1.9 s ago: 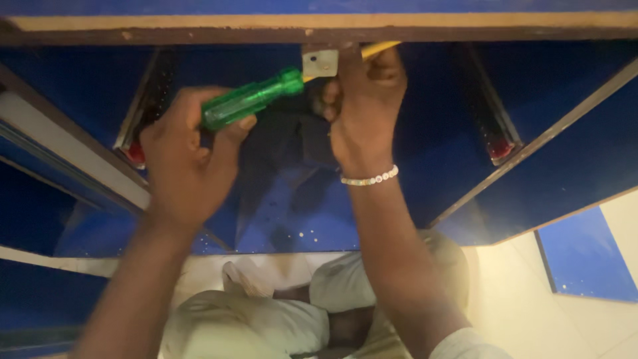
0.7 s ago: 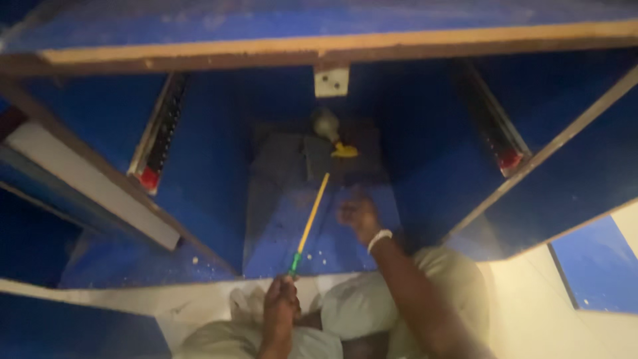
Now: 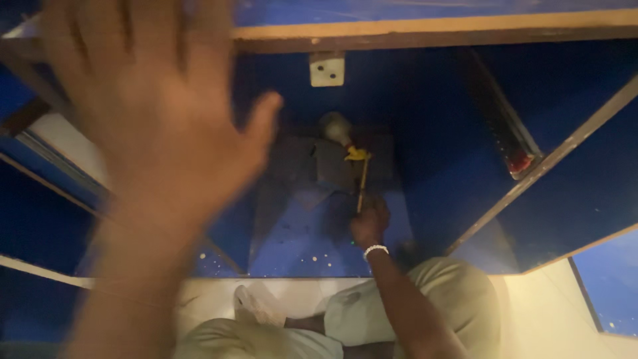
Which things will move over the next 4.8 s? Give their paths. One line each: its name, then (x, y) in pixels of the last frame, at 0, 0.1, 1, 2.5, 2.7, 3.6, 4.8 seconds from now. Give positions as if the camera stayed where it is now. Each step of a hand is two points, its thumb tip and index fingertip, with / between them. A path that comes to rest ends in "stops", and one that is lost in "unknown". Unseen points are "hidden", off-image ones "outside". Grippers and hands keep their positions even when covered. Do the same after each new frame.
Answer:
green-handled screwdriver with yellow shaft: (361, 199) (353, 199) (334, 192) stops
blue wooden shelf panel with metal brackets: (327, 14) (322, 12) (285, 55) (326, 240) (284, 281) (321, 180) (267, 183)
left hand: (260, 92)/outside (221, 71)/(187, 8) (198, 85)/(191, 44) (282, 277)/(276, 240) (281, 305)/(264, 275) (247, 253)/(259, 239) (296, 249)/(298, 228)
right hand: (355, 213)/(359, 196) (341, 208)/(349, 187) (343, 67)/(327, 79) (285, 213)/(333, 195) (289, 258)/(312, 224) (346, 184)/(339, 164) (296, 258)/(298, 237)

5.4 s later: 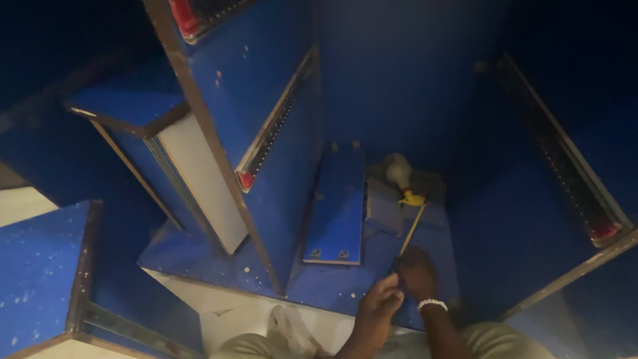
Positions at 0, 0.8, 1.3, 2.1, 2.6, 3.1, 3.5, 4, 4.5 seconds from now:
green-handled screwdriver with yellow shaft: (408, 241) (411, 243) (411, 211) (456, 306) (422, 303) (417, 294) (414, 287) (327, 242) (375, 238)
left hand: (396, 295)/(394, 280) (395, 297)/(395, 292) (368, 273)/(354, 255) (274, 269)/(315, 224) (286, 262)/(328, 227) (333, 263)/(361, 234) (338, 251)/(362, 231) (359, 254)/(344, 245) (368, 265)/(362, 252)
right hand: (398, 256)/(405, 250) (387, 270)/(393, 263) (381, 255)/(398, 240) (368, 269)/(365, 276) (360, 278)/(356, 278) (361, 284)/(359, 284) (364, 273)/(365, 273) (345, 292)/(350, 286) (338, 288)/(342, 276)

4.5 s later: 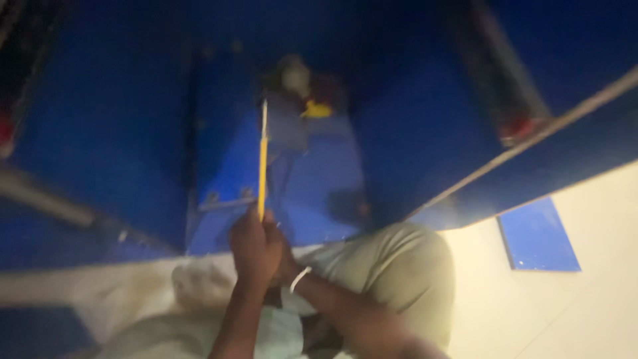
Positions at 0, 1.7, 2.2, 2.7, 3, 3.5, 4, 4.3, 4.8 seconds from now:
green-handled screwdriver with yellow shaft: (262, 189) hidden (197, 218) (224, 196) (338, 229) (182, 240) (264, 192) (197, 231) (293, 184)
left hand: (269, 217)/(260, 205) (263, 222)/(259, 216) (224, 235)/(240, 227) (250, 224)/(250, 219) (290, 241)/(282, 233) (232, 236)/(238, 225) (267, 226)/(264, 214) (241, 227)/(249, 217) (279, 226)/(273, 220)
right hand: (246, 249)/(248, 235) (282, 217)/(282, 207) (250, 246)/(247, 219) (259, 248)/(254, 235) (247, 251)/(243, 236) (249, 249)/(246, 238) (245, 251)/(242, 244) (252, 234)/(248, 225) (263, 229)/(251, 229)

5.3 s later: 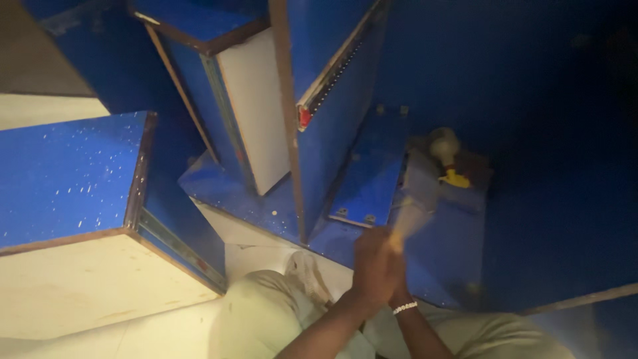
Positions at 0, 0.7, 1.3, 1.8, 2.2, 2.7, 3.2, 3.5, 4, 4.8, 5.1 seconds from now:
green-handled screwdriver with yellow shaft: (402, 229) (374, 211) (422, 226) (407, 228) (415, 220) (408, 209) (421, 208) (431, 200) (403, 200) (363, 203) (359, 209)
metal drawer slide with red tip: (339, 63) (339, 63) (339, 63) (328, 80) (263, 169) (297, 125) (332, 73) (322, 74) stops
left hand: (397, 247)/(396, 243) (392, 242)/(394, 241) (356, 171)/(281, 159) (285, 143)/(230, 138) (208, 251)/(170, 277) (280, 225)/(245, 203) (373, 159)/(334, 119) (369, 189)/(349, 154) (359, 228)/(351, 214) (369, 224)/(375, 225) (366, 229)/(370, 233)
right hand: (370, 255)/(369, 246) (379, 250)/(379, 243) (376, 244)/(375, 254) (370, 241)/(373, 255) (370, 242)/(375, 256) (368, 242)/(370, 253) (375, 242)/(370, 246) (390, 233)/(394, 224) (375, 232)/(379, 220) (374, 246)/(370, 236) (383, 242)/(381, 234)

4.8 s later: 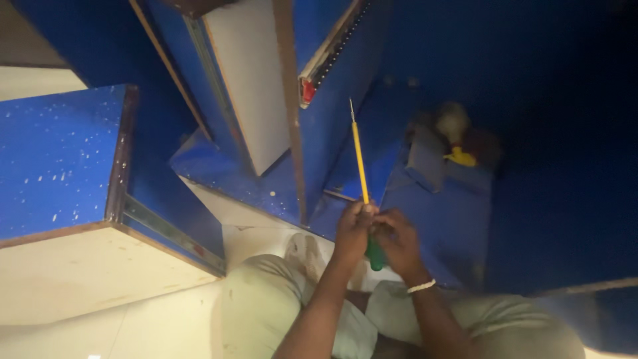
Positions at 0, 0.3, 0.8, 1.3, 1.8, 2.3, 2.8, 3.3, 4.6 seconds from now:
green-handled screwdriver with yellow shaft: (364, 184) (359, 192) (420, 195) (400, 186) (398, 189) (383, 175) (415, 215) (381, 175) (415, 213)
left hand: (370, 206)/(376, 207) (367, 212)/(370, 216) (387, 236)/(382, 225) (378, 224)/(384, 215) (379, 223)/(385, 226) (369, 221)/(377, 216) (356, 219)/(354, 218) (368, 210)/(381, 211) (331, 199)/(357, 203)
right hand: (375, 229)/(371, 219) (385, 225)/(383, 217) (405, 204)/(395, 203) (377, 212)/(374, 213) (380, 213)/(384, 203) (362, 218)/(365, 213) (374, 219)/(369, 215) (353, 222)/(351, 218) (372, 216)/(372, 217)

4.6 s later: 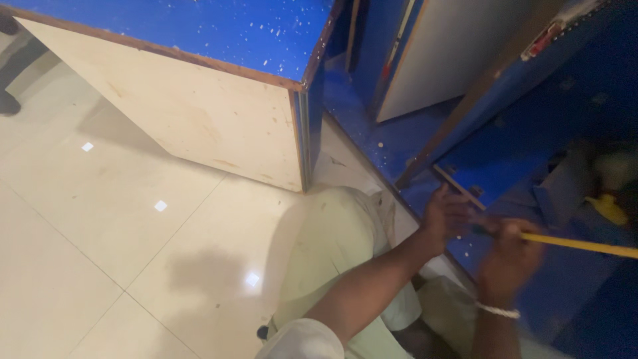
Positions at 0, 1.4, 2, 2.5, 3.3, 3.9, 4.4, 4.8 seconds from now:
green-handled screwdriver with yellow shaft: (568, 242) (527, 225) (521, 240) (522, 227) outside outside outside outside
left hand: (447, 186)/(471, 203) (460, 191)/(465, 192) (503, 206)/(505, 201) (471, 191)/(450, 191) (579, 283)/(576, 254) outside outside outside
right hand: (511, 222)/(505, 223) (493, 216)/(486, 213) (506, 220)/(488, 208) (561, 238)/(537, 219) outside outside outside outside

